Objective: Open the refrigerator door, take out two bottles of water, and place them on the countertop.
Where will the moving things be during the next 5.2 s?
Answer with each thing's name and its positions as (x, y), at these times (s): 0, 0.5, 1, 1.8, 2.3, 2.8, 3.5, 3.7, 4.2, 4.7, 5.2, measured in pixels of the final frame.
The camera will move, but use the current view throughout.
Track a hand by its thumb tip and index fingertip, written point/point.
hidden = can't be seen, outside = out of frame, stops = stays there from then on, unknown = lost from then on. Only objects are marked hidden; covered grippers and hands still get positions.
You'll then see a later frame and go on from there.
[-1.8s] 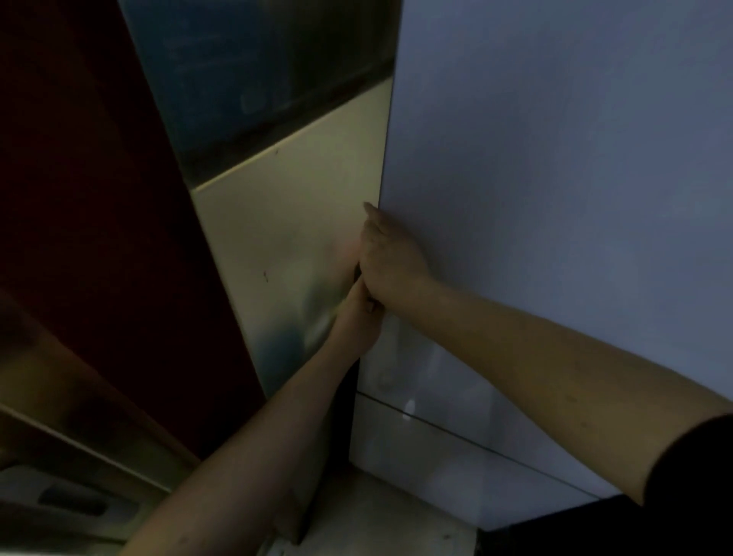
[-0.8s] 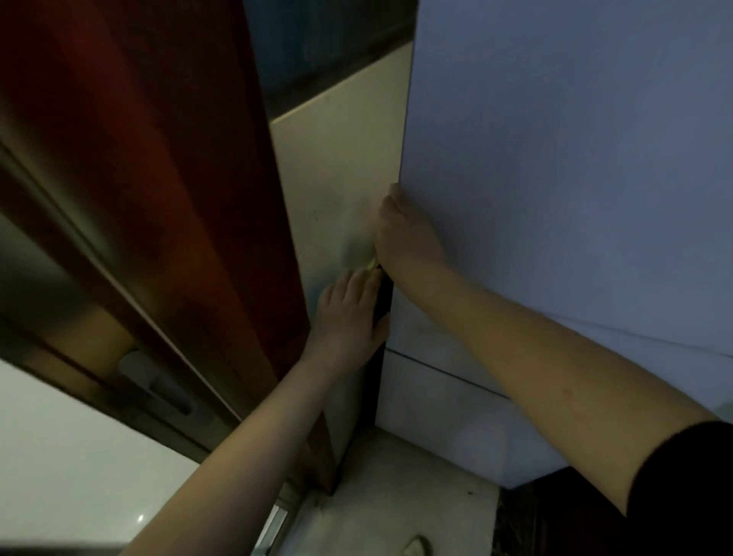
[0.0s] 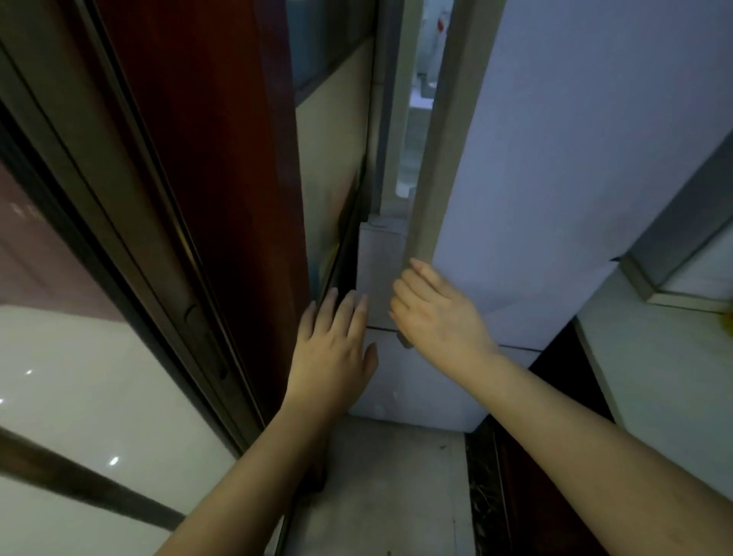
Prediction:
white upper refrigerator door: (561, 149) (673, 204) outside outside outside outside stops
left hand: (369, 345)/(358, 300) (459, 391)/(452, 330) (569, 452)/(563, 379) (624, 464)/(628, 393) (651, 451)/(642, 376) (588, 336)/(585, 272) (515, 187)/(512, 128) (518, 176)/(512, 123) (537, 127)/(523, 85) (489, 96)/(486, 56) (484, 81)/(479, 44)
right hand: (404, 301)/(405, 297) (515, 402)/(528, 408) (673, 488)/(663, 482) (700, 419)/(712, 362) outside (646, 334)/(689, 283) (565, 163)/(596, 125) (556, 145)/(585, 109) (547, 111)/(568, 81) (513, 84)/(534, 63) (502, 77)/(524, 60)

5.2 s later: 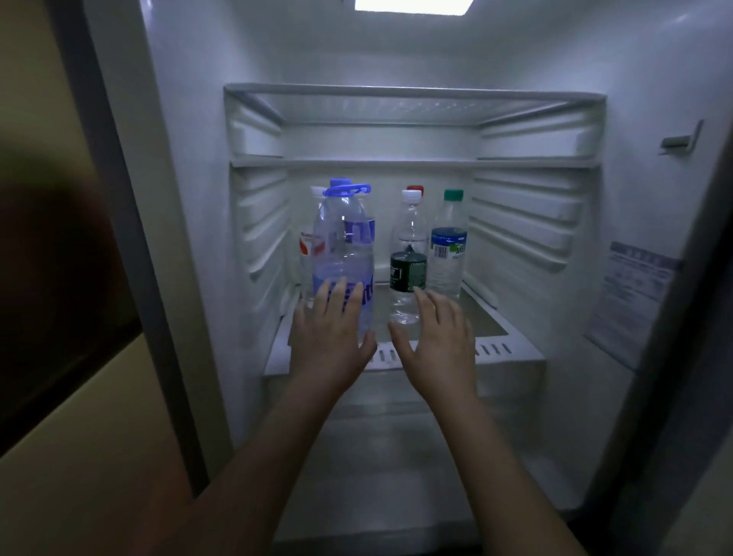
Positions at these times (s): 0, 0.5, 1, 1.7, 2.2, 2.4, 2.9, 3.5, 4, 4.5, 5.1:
large purple Ganten water bottle: (344, 254) (344, 254) (344, 258) (354, 266) (354, 279) (361, 291) (394, 404) outside hidden hidden hidden
white-capped bottle with dark green label: (408, 259) (408, 259) (409, 256) (411, 269) (427, 279) (438, 296) (494, 386) outside hidden hidden hidden
left hand: (372, 323)/(354, 277) (374, 299)/(336, 246) (377, 289)/(300, 251) (388, 298)/(325, 250) (390, 323)/(333, 270) (402, 339)/(340, 286) (469, 494)/(371, 392) outside unknown
right hand: (395, 319)/(420, 289) (396, 294)/(430, 262) (382, 279)/(433, 252) (385, 290)/(419, 266) (399, 309)/(427, 284) (408, 330)/(437, 299) (454, 431)/(487, 378) outside unknown

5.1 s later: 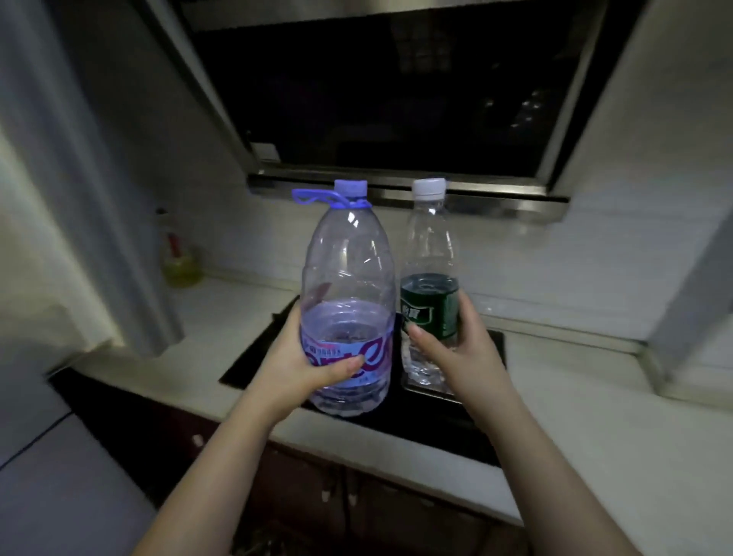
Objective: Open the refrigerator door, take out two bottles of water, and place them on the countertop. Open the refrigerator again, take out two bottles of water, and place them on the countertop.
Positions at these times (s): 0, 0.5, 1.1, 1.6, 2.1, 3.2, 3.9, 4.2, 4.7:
large purple Ganten water bottle: (348, 300) (513, 310) (544, 350) (552, 361) (538, 370) (535, 365) (535, 365) (535, 365) hidden
white-capped bottle with dark green label: (429, 287) (588, 325) (607, 374) (599, 391) (580, 391) (577, 386) (577, 386) (577, 386) hidden
left hand: (364, 365)/(327, 294) (520, 362)/(497, 306) (558, 390)/(535, 352) (569, 399)/(545, 360) (560, 400)/(533, 379) (528, 434)/(501, 393) (425, 546)/(379, 498) outside outside
right hand: (410, 328)/(428, 283) (565, 347)/(596, 318) (589, 386)/(613, 368) (588, 404)/(606, 392) (570, 402)/(589, 385) (582, 444)/(590, 416) (446, 525)/(438, 472) outside/(310, 497) (124, 546)/(106, 490)

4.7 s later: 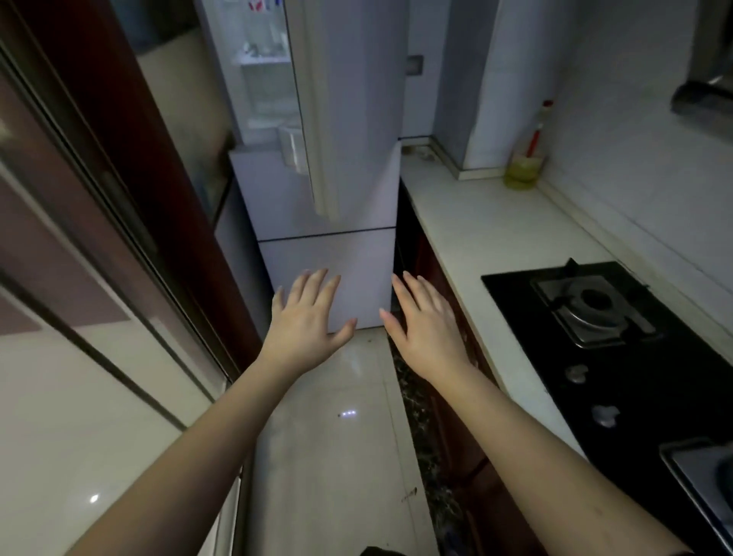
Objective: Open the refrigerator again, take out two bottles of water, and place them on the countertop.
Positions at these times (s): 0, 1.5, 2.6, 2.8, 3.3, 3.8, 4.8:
white upper refrigerator door: (344, 97) outside outside outside outside (484, 64) (484, 64)
left hand: (353, 319)/(334, 276) (244, 129)/(232, 107) (268, 172)/(277, 144) (271, 165)/(276, 140) (272, 151)/(273, 128) (290, 107)/(288, 85) (285, 45)/(278, 19)
right hand: (385, 310)/(397, 274) (255, 139)/(259, 111) (268, 132)/(275, 105) (285, 134)/(294, 108) (291, 129)/(303, 105) (308, 89)/(317, 63) (306, 37)/(316, 17)

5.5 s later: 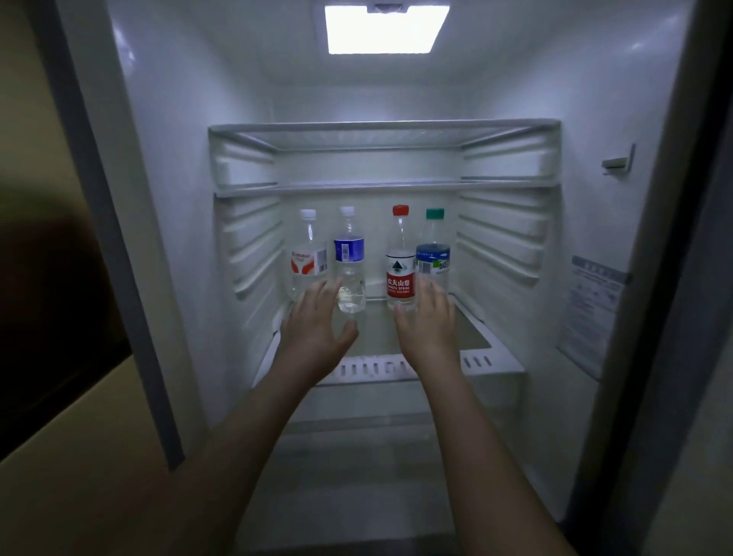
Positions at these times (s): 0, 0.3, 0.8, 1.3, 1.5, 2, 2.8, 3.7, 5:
white-capped bottle with orange and white label: (308, 259) (308, 259) (308, 259) (305, 264) (309, 265) (322, 278) (327, 304) (338, 418) hidden
green-capped bottle with blue and green label: (433, 256) (433, 256) (433, 256) (432, 262) (432, 264) (418, 275) (410, 297) (432, 380) hidden
left hand: (352, 318)/(336, 275) (351, 304)/(328, 266) (341, 275)/(290, 267) (329, 288)/(284, 280) (333, 289)/(298, 286) (349, 301)/(317, 291) (355, 333)/(346, 305) (389, 478)/(372, 406) unknown
right hand: (397, 300)/(424, 272) (404, 293)/(437, 262) (413, 292)/(471, 276) (409, 301)/(459, 283) (413, 301)/(456, 284) (392, 305)/(427, 290) (381, 327)/(400, 309) (394, 419)/(406, 393) unknown

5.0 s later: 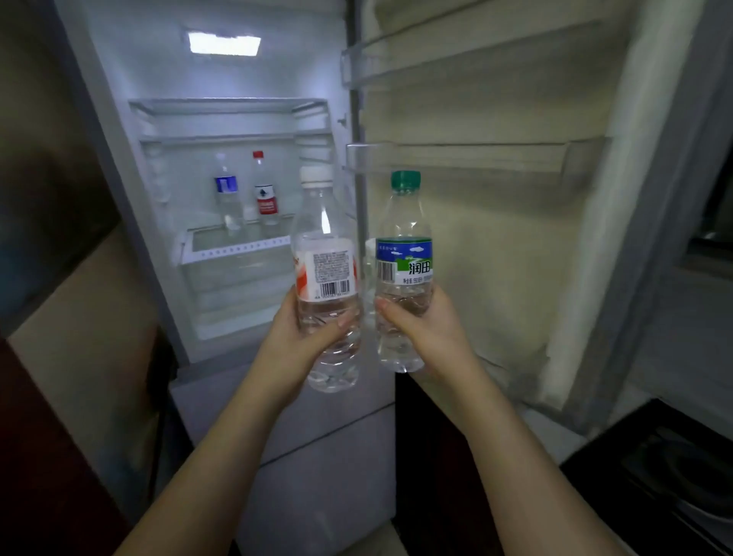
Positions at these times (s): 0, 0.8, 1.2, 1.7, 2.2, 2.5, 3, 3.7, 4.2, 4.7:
white-capped bottle with orange and white label: (326, 279) outside hidden hidden hidden hidden hidden hidden hidden hidden
green-capped bottle with blue and green label: (404, 272) outside hidden hidden hidden hidden hidden hidden hidden hidden
left hand: (353, 320)/(328, 278) outside unknown
right hand: (374, 307)/(386, 281) outside unknown

